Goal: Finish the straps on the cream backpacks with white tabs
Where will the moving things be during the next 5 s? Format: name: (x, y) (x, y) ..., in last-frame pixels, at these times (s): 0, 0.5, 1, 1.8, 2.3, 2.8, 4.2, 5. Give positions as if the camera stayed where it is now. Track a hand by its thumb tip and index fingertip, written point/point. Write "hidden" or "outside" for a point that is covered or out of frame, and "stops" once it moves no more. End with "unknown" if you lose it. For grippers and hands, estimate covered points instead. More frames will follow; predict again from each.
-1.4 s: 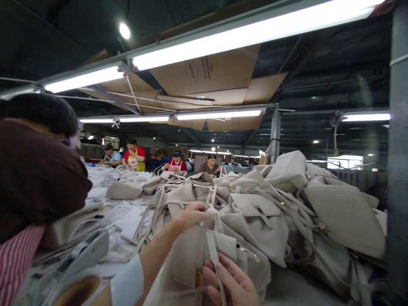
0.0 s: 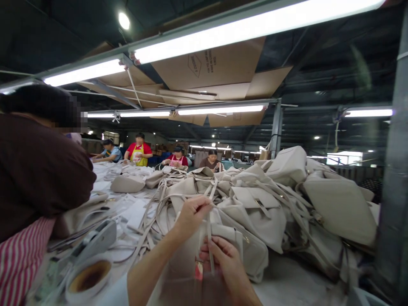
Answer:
cream backpack with gold clasp: (196, 265) (200, 270) (201, 272) (202, 273) (202, 271) (201, 276) (206, 277) (208, 273)
left hand: (212, 207)/(213, 213) (205, 218)/(205, 220) (207, 235)/(204, 233) (206, 240)/(205, 238) (212, 246)/(208, 236) (209, 246)/(204, 235) (213, 241)/(207, 237) (211, 234)/(210, 242)
right hand: (207, 237)/(205, 242) (207, 239)/(204, 235) (208, 234)/(208, 223) (213, 235)/(213, 232) (210, 240)/(210, 231) (209, 244)/(215, 243) (208, 284)/(210, 286) outside

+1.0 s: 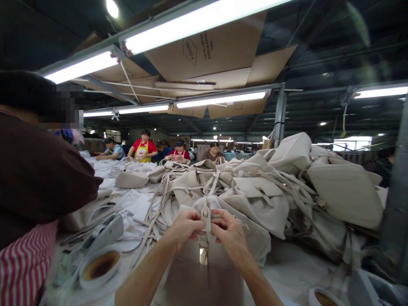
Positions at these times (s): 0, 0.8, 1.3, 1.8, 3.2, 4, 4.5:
left hand: (208, 225)/(205, 224) (207, 230)/(206, 228) (213, 236)/(210, 227) (210, 236)/(205, 226) (214, 231)/(209, 227) (212, 224)/(211, 232) (211, 225)/(211, 234)
right hand: (209, 224)/(210, 214) (214, 225)/(214, 223) (211, 230)/(211, 221) (210, 234)/(216, 233) (211, 271)/(213, 272) outside/(309, 298) unknown

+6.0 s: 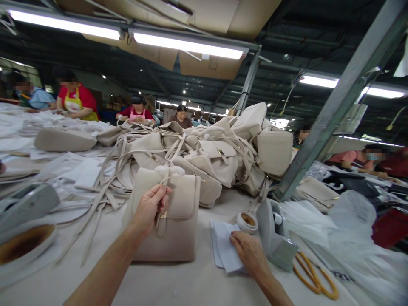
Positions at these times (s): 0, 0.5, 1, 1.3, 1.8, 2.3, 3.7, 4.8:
right hand: (232, 238)/(231, 243) (220, 255)/(217, 241) (225, 247)/(223, 250) (226, 241)/(222, 247) (234, 271)/(223, 266) (232, 258)/(230, 267) (251, 215)/(250, 211) (233, 237)/(230, 234)

